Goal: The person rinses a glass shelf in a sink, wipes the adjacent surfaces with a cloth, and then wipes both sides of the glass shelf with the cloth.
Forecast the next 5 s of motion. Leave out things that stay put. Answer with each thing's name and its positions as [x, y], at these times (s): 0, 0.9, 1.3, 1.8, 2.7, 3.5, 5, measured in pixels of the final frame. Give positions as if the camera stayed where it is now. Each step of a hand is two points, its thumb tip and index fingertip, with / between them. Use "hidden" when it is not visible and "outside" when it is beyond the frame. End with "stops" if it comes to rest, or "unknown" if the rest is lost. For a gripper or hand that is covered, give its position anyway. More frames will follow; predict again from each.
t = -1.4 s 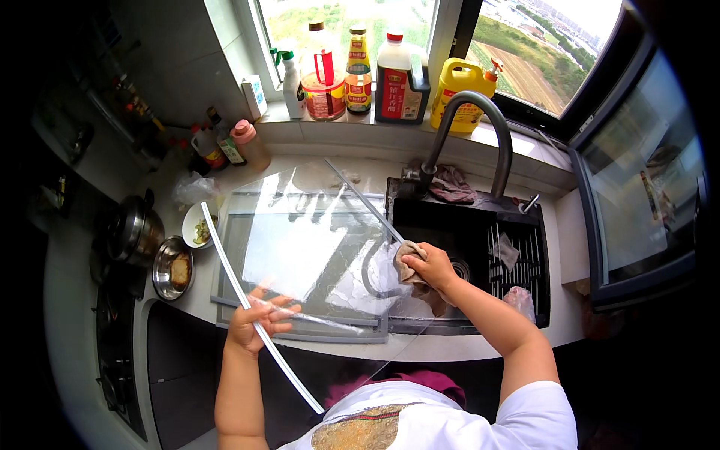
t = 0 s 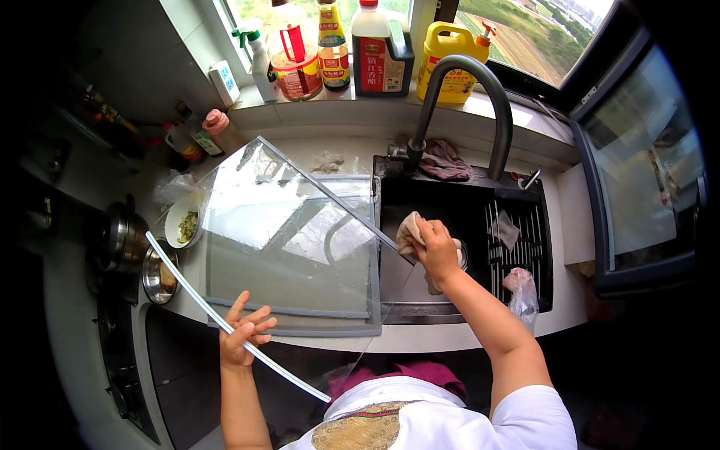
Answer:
glass shelf with white and gray trim: [302, 264] [264, 234] [249, 200] [225, 218] [291, 225] [250, 222] [244, 218]
beige cloth: [413, 236] [377, 204] [379, 191] [224, 44] [430, 263] [199, 101] [223, 306]
left hand: [252, 325]/[245, 291] [237, 323]/[232, 293] [205, 297]/[222, 307] [219, 318]/[239, 322] [244, 322]/[261, 332] [225, 308]/[248, 318] [230, 315]/[246, 319]
right hand: [406, 243]/[411, 224] [360, 196]/[368, 182] [360, 187]/[370, 157] [174, 42]/[222, 21] [419, 264]/[423, 235] [223, 157]/[213, 35] [214, 285]/[174, 244]

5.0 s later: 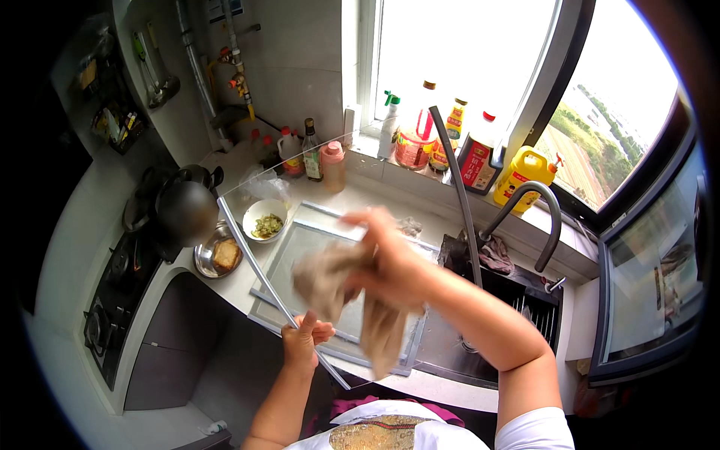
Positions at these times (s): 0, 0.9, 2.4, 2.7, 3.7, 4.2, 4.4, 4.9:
glass shelf with white and gray trim: [354, 242] [396, 253] [430, 239] [417, 219] [462, 221] [466, 222] [441, 264] [441, 332]
beige cloth: [354, 295] [381, 195] [516, 168] [488, 186] [553, 236] [564, 293] [542, 325] [480, 366]
left hand: [309, 312]/[314, 322] [347, 313]/[341, 331] [320, 285]/[322, 300] [302, 285]/[311, 296] [336, 266]/[346, 283] [372, 257]/[378, 250] [382, 226]/[387, 230] [349, 263]/[356, 259]
right hand: [348, 278]/[337, 233] [362, 207]/[363, 177] [547, 146]/[537, 141] [503, 166]/[489, 162] [565, 237]/[555, 215] [555, 309]/[562, 287] [530, 349]/[551, 320] [485, 378]/[486, 368]

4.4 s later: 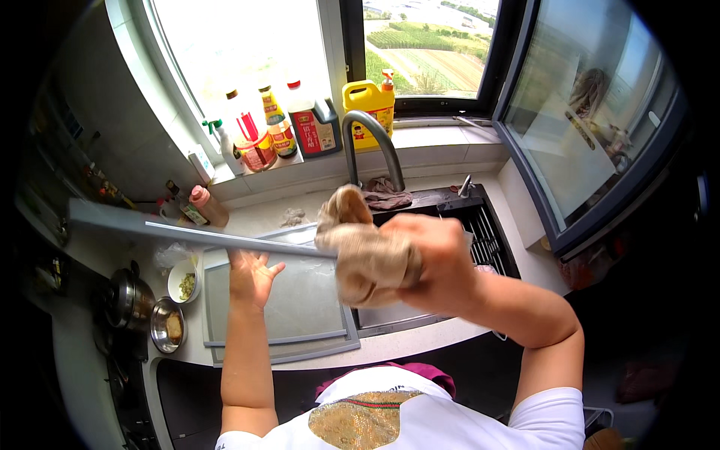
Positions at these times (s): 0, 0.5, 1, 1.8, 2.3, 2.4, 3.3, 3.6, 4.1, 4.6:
glass shelf with white and gray trim: [264, 245] [305, 302] [302, 307] [308, 318] [292, 317] [288, 320] [282, 319] [287, 326] [271, 314] [286, 320]
beige cloth: [366, 253] [369, 316] [356, 344] [400, 277] [271, 307] [308, 273] [272, 276] [347, 250] [215, 321] [324, 244]
left hand: [221, 240]/[251, 236] [189, 285]/[225, 276] [240, 331]/[240, 280] [248, 367]/[241, 312] [247, 377]/[237, 323] [247, 380]/[234, 326] [245, 379]/[234, 323] [247, 381]/[235, 324] [246, 380]/[246, 327] [247, 385]/[235, 326]
right hand: [375, 283]/[367, 243] [386, 324]/[373, 315] [368, 382]/[339, 348] [398, 263]/[400, 250] [271, 309]/[261, 290] [308, 271]/[302, 256] [271, 278]/[259, 259] [345, 238]/[345, 228] [220, 328]/[192, 301] [318, 234]/[316, 217]

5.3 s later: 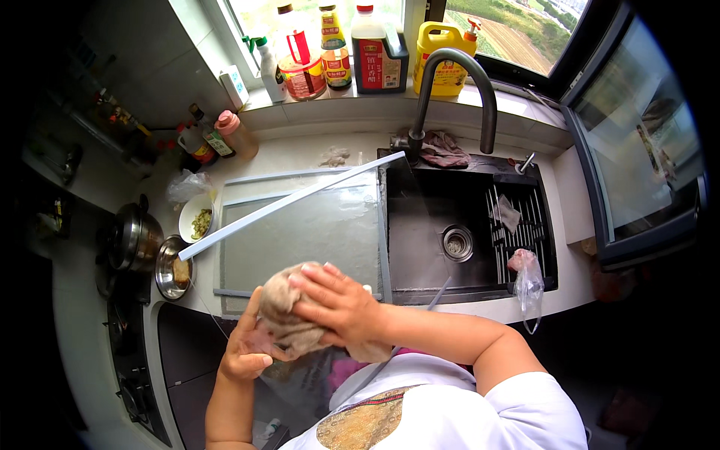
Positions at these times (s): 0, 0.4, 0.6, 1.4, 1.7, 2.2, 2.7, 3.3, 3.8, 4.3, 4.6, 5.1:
glass shelf with white and gray trim: [326, 276] [325, 280] [334, 278] [340, 272] [344, 262] [348, 268] [328, 275] [335, 277] [346, 281] [339, 282] stops
beige cloth: [298, 313] [408, 191] [423, 186] [465, 276] [493, 273] [436, 217] [445, 233] [445, 233] [346, 241] [343, 245] [389, 284] [305, 343]
left hand: [270, 364]/[263, 285] [274, 365]/[264, 289] [267, 348]/[264, 296] [249, 326]/[255, 321] [249, 323]/[254, 325] [243, 328]/[249, 324] [226, 289]/[221, 278] [312, 193]/[295, 216] [329, 183]/[314, 217] [319, 186]/[307, 222] [307, 199]/[294, 222] [323, 200]/[304, 220]
right hand: [320, 330]/[298, 298] [405, 168]/[413, 163] [417, 168]/[416, 177] [455, 271]/[451, 263] [483, 258]/[477, 253] [417, 197]/[416, 201] [427, 215]/[426, 213] [425, 221]/[426, 218] [324, 255]/[331, 228] [337, 260]/[331, 242] [388, 297]/[381, 288] [300, 366]/[284, 360]

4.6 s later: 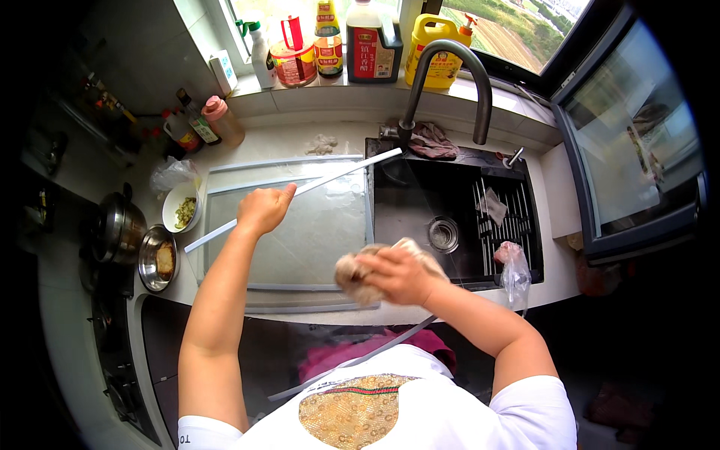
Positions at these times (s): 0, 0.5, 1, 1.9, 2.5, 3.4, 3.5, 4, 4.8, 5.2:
glass shelf with white and gray trim: [321, 272] [326, 272] [332, 274] [332, 274] [325, 273] [204, 204] [208, 207] [206, 197] [176, 273] [199, 262]
beige cloth: [377, 273] [292, 334] [292, 329] [420, 230] [454, 274] [300, 266] [305, 267] [245, 242] [259, 266] [295, 136]
left hand: [294, 186]/[280, 210] [310, 187]/[290, 208] [319, 185]/[298, 206] [302, 192]/[283, 211] [268, 204]/[255, 225] [143, 189]/[160, 212] [147, 191]/[164, 214] [183, 194]/[205, 178] [247, 177]/[270, 191] [321, 153]/[340, 162]
right hand: [376, 287]/[369, 277] [288, 359]/[271, 352] [291, 357]/[275, 353] [402, 254]/[402, 231] [450, 251]/[451, 240] [287, 295]/[290, 274] [289, 301]/[291, 280] [246, 317]/[230, 284] [266, 302]/[241, 258] [255, 97]/[258, 91]

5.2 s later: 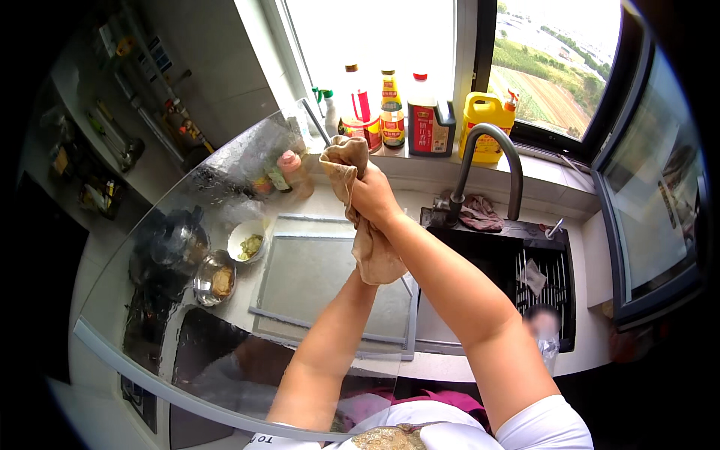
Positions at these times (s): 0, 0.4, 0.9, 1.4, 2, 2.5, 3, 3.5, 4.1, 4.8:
glass shelf with white and gray trim: [264, 287] [278, 279] [339, 247] [341, 240] [347, 255] [352, 264] [354, 265] [355, 271] [354, 270] [370, 264]
beige cloth: [360, 202] [364, 168] [409, 166] [416, 164] [420, 186] [292, 281] [299, 260] [295, 275] [355, 334] [432, 221]
left hand: [381, 219]/[395, 228] [388, 217]/[407, 213] [258, 347]/[292, 271] [281, 277]/[284, 256] [292, 293]/[301, 273] [296, 297]/[296, 273] [305, 313]/[307, 284] [305, 314]/[314, 298] [296, 312]/[303, 290] [321, 331]/[321, 307]
right hand: [332, 167]/[333, 160] [346, 110]/[341, 121] [399, 113]/[401, 131] [411, 108]/[417, 123] [417, 129]/[431, 142] [278, 313]/[279, 270] [291, 283]/[276, 256] [285, 291]/[269, 270] [351, 346]/[340, 332] [409, 197]/[428, 196]

